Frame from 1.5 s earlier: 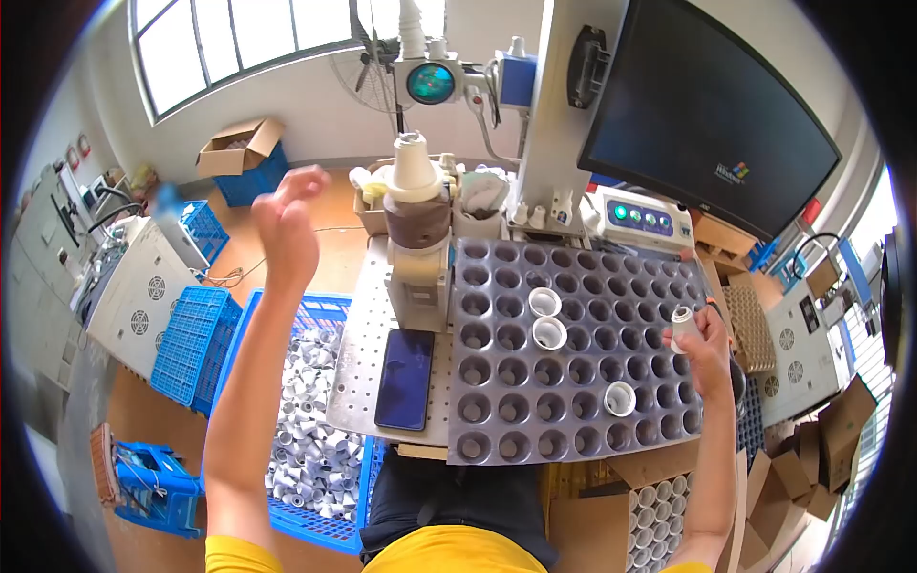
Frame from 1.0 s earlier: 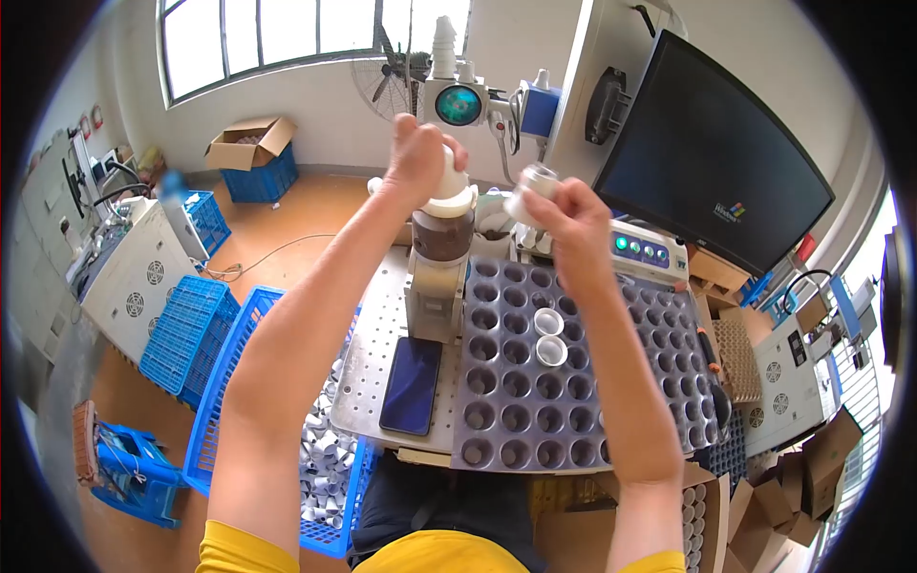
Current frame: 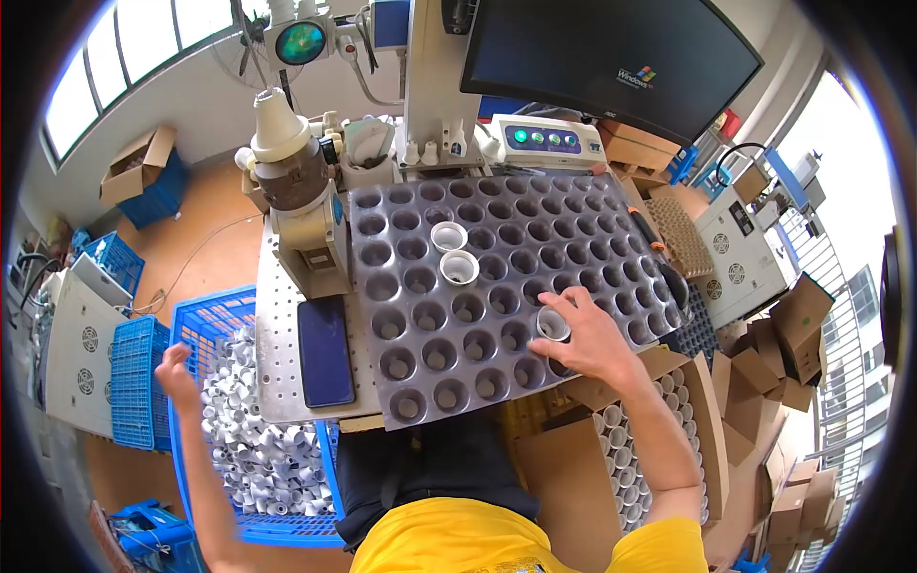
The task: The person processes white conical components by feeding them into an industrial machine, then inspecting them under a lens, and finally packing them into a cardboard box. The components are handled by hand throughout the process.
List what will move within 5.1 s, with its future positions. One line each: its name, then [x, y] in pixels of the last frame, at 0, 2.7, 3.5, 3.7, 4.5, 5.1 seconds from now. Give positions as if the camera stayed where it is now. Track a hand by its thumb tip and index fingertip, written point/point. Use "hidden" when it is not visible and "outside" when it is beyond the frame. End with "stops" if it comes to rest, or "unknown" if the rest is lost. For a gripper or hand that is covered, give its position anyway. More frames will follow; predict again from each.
white plastic cone: [278, 125] [278, 125] [170, 231] [180, 348] [223, 414] hidden
white plastic cone: [553, 324] hidden [270, 122] stops
white plastic cone: [449, 236] [449, 236] hidden hidden [459, 225] [489, 185]

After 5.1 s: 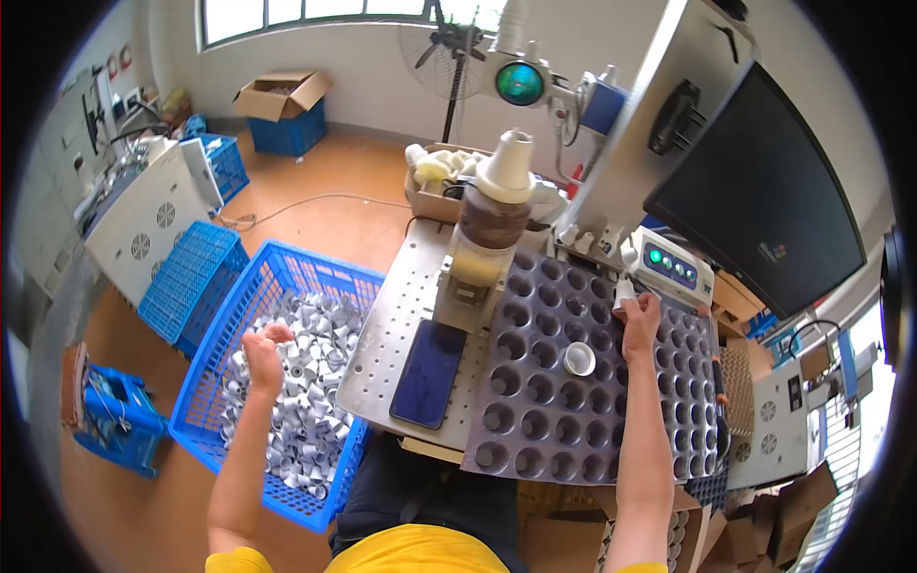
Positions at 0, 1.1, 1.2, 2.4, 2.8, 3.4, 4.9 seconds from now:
white plastic cone: [507, 165] [507, 165] [507, 165] [498, 149] [253, 296] hidden hidden
white plastic cone: [623, 295] [623, 301] [623, 301] [565, 173] [503, 163] stops
white plastic cone: [579, 358] [579, 358] [579, 358] [579, 358] [579, 358] [588, 344] [577, 292]
left hand: [274, 339]/[289, 342] [375, 346]/[389, 349] [375, 346]/[390, 349] [493, 123]/[499, 135] [244, 276]/[247, 284] [354, 340]/[368, 332] [384, 352]/[392, 347]
right hand: [627, 299]/[635, 300] [628, 301]/[640, 313] [628, 301]/[640, 313] [573, 176]/[597, 203] [522, 190]/[538, 196] [591, 356]/[595, 330] [573, 288]/[593, 303]

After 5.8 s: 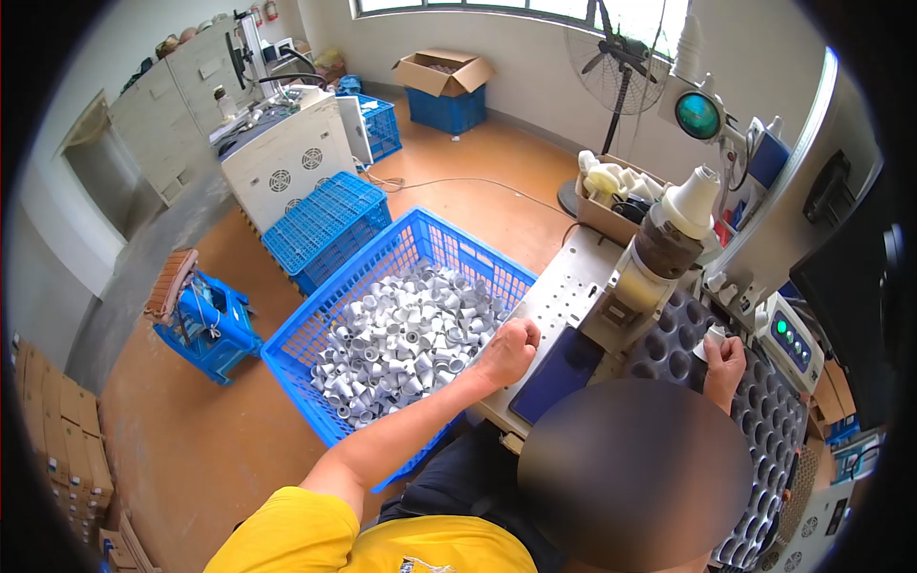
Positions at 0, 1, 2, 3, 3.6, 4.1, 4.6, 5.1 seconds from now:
white plastic cone: [691, 202] [639, 163] hidden hidden hidden hidden hidden hidden
white plastic cone: [709, 344] [697, 200] stops
left hand: [521, 346]/[530, 344] [650, 148]/[650, 167] [417, 439]/[432, 445] outside outside outside outside outside
right hand: [711, 337]/[723, 358] [708, 193]/[724, 223] [752, 557]/[748, 553] outside outside outside outside unknown

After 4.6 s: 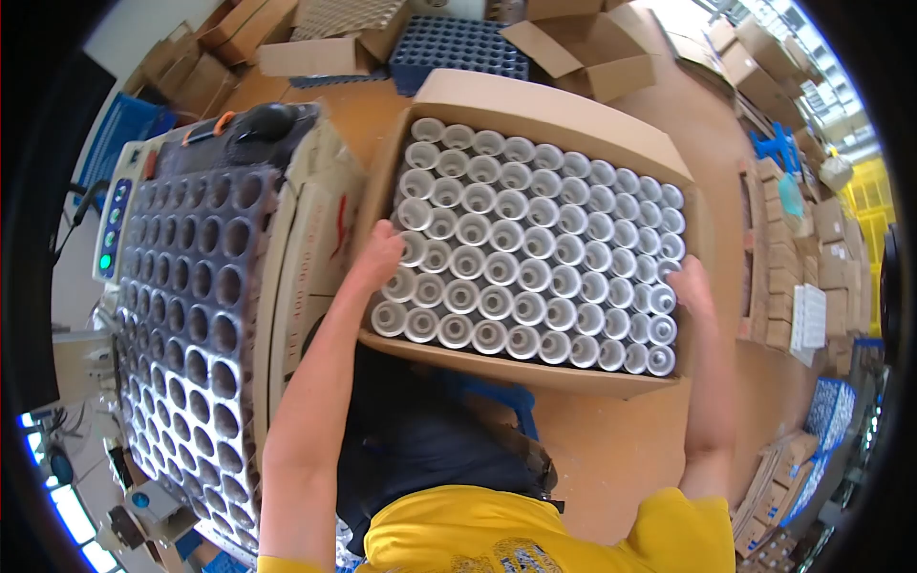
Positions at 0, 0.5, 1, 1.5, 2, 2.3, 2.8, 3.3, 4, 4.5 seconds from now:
white plastic cone: [108, 537] [108, 537] [108, 537] [108, 537] [108, 537] [108, 537] [108, 537] [108, 537] outside hidden
plastic tray full of white cones: [533, 249] [554, 252] [383, 221] [162, 344] [196, 360] [203, 351] [197, 369] [191, 360] stops
left hand: [399, 234]/[395, 239] [378, 209]/[375, 210] [125, 432]/[132, 426] [167, 533]/[171, 529] [195, 518]/[191, 514] [197, 507]/[197, 503] [239, 535]/[224, 518] [228, 572]/[196, 559] outside unknown
right hand: [675, 274]/[678, 271] [714, 263]/[713, 257] [741, 85]/[732, 80] [108, 157]/[115, 144] [145, 197]/[153, 182] [157, 218]/[159, 184] [172, 238]/[168, 193] [133, 473]/[120, 453] [116, 555]/[106, 541] unknown

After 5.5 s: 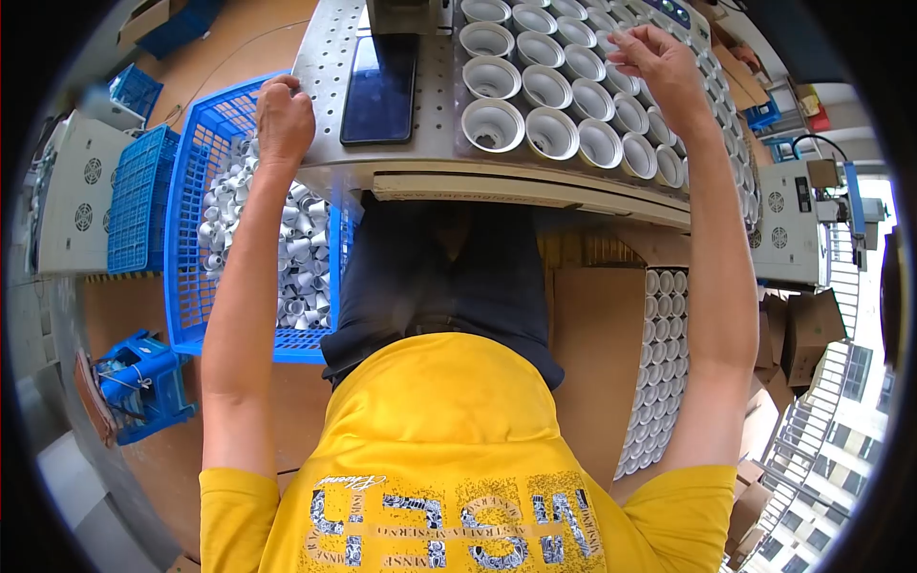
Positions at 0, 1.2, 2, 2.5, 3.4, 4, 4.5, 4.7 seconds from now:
left hand: [297, 94]/[294, 87] [292, 116]/[292, 81] [288, 118]/[280, 97] [291, 115]/[283, 100] [290, 116]/[283, 98] [290, 115]/[283, 97] outside unknown
right hand: [620, 34]/[611, 38] outside outside outside outside outside outside unknown

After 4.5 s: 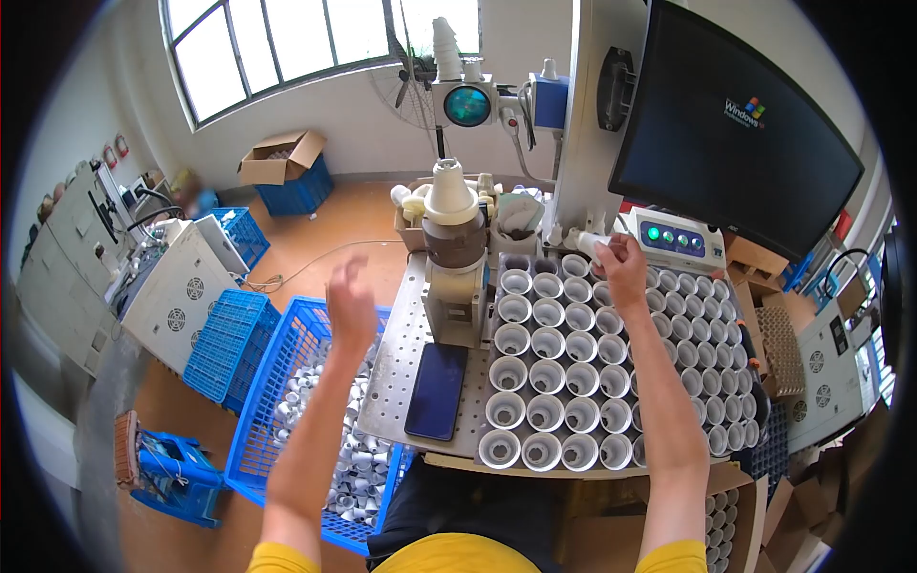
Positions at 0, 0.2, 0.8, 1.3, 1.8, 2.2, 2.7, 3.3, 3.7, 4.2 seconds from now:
white plastic cone: [450, 191] [453, 191] [291, 370] hidden hidden hidden hidden hidden hidden hidden
white plastic cone: [592, 245] [547, 185] [450, 190] stops
white plastic cone: [575, 265] [575, 265] [578, 258] [581, 252] [613, 259] [611, 259] [611, 259] [611, 260] [611, 260] [603, 232]
left hand: [361, 289]/[365, 262] [423, 173]/[433, 171] [264, 342]/[270, 333] [375, 395]/[372, 378] [373, 397]/[367, 376] [373, 397]/[366, 377] [373, 399]/[367, 381] [371, 399]/[367, 377] [371, 398]/[368, 377] [371, 225]/[375, 217]
right hand: [600, 242]/[606, 238] [543, 195]/[560, 189] [498, 203]/[516, 203] [578, 252]/[593, 243] [627, 250]/[626, 251] [626, 251]/[627, 252] [625, 251]/[626, 252] [625, 251]/[625, 252] [624, 251]/[625, 253] [606, 237]/[614, 231]

